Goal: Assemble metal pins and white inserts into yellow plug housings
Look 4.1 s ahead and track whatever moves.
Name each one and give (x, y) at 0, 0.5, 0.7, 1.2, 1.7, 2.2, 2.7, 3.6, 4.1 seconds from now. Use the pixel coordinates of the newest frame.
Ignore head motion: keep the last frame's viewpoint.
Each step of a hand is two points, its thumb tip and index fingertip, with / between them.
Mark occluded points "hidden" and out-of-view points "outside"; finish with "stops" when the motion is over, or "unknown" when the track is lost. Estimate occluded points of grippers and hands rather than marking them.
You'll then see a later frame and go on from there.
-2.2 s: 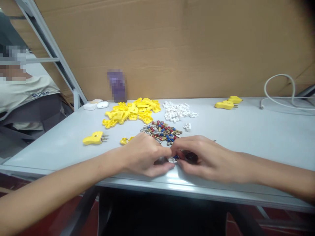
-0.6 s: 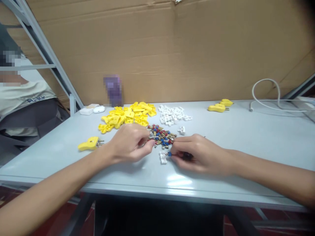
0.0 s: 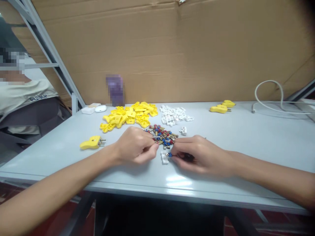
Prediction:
left hand: (156, 146)/(142, 155) (168, 158)/(165, 157) (167, 157)/(165, 158) (168, 155)/(169, 153) (166, 156)/(168, 157) (164, 155)/(168, 158) (165, 156)/(165, 161) (162, 156)/(160, 161) (161, 155)/(160, 161)

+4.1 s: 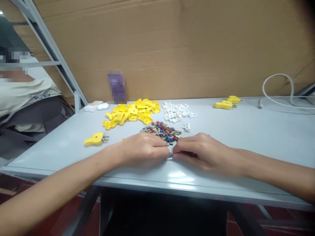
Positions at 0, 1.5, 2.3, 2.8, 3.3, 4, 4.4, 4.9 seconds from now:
metal pin with red sleeve: hidden hidden hidden hidden hidden hidden (172, 141) (179, 146)
dark-handled screwdriver: (193, 154) (192, 156) (197, 136) (196, 137) (197, 139) (202, 130) (202, 130) (198, 145)
left hand: (164, 152)/(163, 158) (168, 160)/(164, 162) (172, 157)/(168, 158) (162, 143)/(161, 146) (164, 143)/(162, 146) (163, 143)/(162, 146) (163, 142)/(166, 146) (161, 141)/(167, 144)
right hand: (176, 153)/(178, 161) (176, 154)/(176, 161) (188, 140)/(184, 144) (182, 138)/(179, 143) (188, 143)/(181, 144) (178, 139)/(175, 141) (176, 139)/(175, 143) (186, 145)/(181, 147)

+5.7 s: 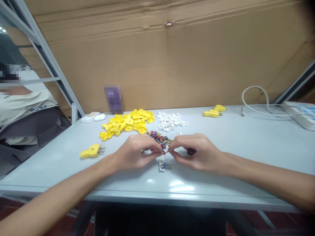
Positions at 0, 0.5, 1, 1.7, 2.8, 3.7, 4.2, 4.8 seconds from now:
metal pin with red sleeve: (164, 153) (163, 151) (163, 154) (165, 159) (164, 162) (163, 162) stops
dark-handled screwdriver: (191, 151) (191, 151) (189, 152) (187, 155) (186, 158) (185, 159) stops
left hand: (161, 153)/(163, 154) (161, 153)/(163, 153) (161, 154)/(163, 155) (160, 158)/(166, 161) (161, 158)/(162, 164) (158, 159)/(160, 165) stops
right hand: (175, 152)/(169, 155) (172, 151)/(169, 154) (170, 152)/(165, 156) (172, 159)/(167, 163) (169, 162)/(164, 167) (168, 162)/(165, 168) (169, 162)/(166, 166) (167, 159)/(165, 165)

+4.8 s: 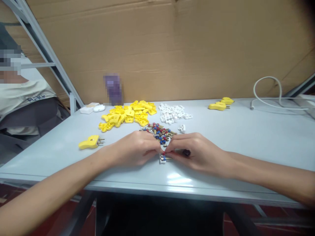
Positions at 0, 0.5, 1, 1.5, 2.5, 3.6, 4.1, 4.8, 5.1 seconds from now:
dark-handled screwdriver: (187, 152) (189, 154) (191, 154) (191, 156) (194, 155) (197, 151) (195, 148) (194, 144) (197, 149)
left hand: (160, 150)/(162, 156) (160, 151)/(158, 157) (161, 153)/(163, 157) (165, 161)/(167, 160) (160, 159)/(163, 163) (167, 157)/(163, 160) (166, 159)/(162, 162) (163, 155)/(162, 158) (162, 154)/(164, 156)
right hand: (169, 152)/(167, 158) (170, 152)/(169, 159) (175, 155)/(167, 160) (174, 154)/(171, 161) (178, 158)/(177, 162) (175, 155)/(172, 158) (179, 157)/(178, 165) (177, 156)/(175, 165) (176, 154)/(175, 160)

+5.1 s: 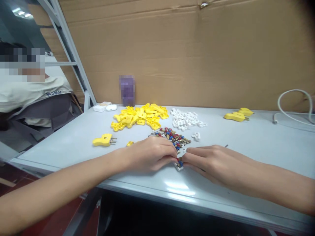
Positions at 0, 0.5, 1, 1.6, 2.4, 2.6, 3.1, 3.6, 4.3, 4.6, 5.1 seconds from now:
metal pin with blue sleeve: (181, 165) (183, 166) (183, 164) (184, 164) (185, 163) (186, 164) (188, 163) (190, 164) (187, 167) (186, 165) (187, 162)
metal pin with red sleeve: (179, 161) (181, 161) (180, 160) (182, 160) (182, 160) (183, 161) (184, 161) (185, 160) (185, 160) hidden hidden
dark-handled screwdriver: (215, 159) (215, 160) (215, 161) (216, 167) (215, 170) (214, 169) (218, 164) (220, 162) (217, 164) (216, 163) (219, 168)
left hand: (177, 160)/(178, 163) (178, 160)/(181, 160) (185, 173)/(175, 163) (185, 170)/(180, 164) (185, 170)/(182, 166) (184, 170)/(182, 165) (186, 175)/(186, 156) (177, 164)/(184, 167) (180, 164)/(180, 166) (180, 164)/(180, 164) (183, 163)/(183, 163)
right hand: (190, 162)/(188, 168) (192, 162)/(191, 171) (193, 163)/(191, 171) (192, 164)/(188, 170) (193, 165)/(190, 174) (195, 166)/(193, 173) (197, 166)/(199, 172) (199, 168)/(205, 174) (196, 169)/(201, 176) (194, 165)/(200, 173) (196, 163)/(202, 172)

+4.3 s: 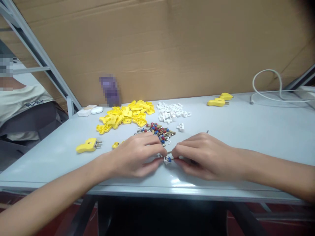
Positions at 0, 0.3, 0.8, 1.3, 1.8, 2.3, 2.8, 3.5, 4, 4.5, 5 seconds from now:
white plastic insert cap: (180, 127) (180, 127) (180, 127) (180, 127) (180, 127) (180, 127) (180, 127) (180, 127) (178, 129) (166, 156) (167, 157)
dark-handled screwdriver: (196, 151) (195, 151) (197, 156) (194, 153) (194, 153) (194, 153) (191, 155) (204, 118) (198, 126) (189, 151) (189, 146)
left hand: (162, 158)/(164, 159) (163, 158)/(163, 157) (164, 156)/(165, 156) (168, 157)/(166, 159) (167, 157)/(168, 159) (167, 157)/(167, 162) (167, 162)/(167, 163) (164, 159)/(167, 162) (149, 146)/(154, 153) (144, 152)/(138, 153) (146, 142)/(143, 149)
right hand: (177, 160)/(183, 165) (175, 157)/(183, 163) (177, 154)/(184, 162) (176, 157)/(172, 163) (177, 154)/(174, 160) (176, 156)/(175, 162) (176, 157)/(172, 161) (187, 129)/(184, 127) (179, 136)/(172, 128) (173, 162)/(163, 155) (170, 163)/(164, 158)

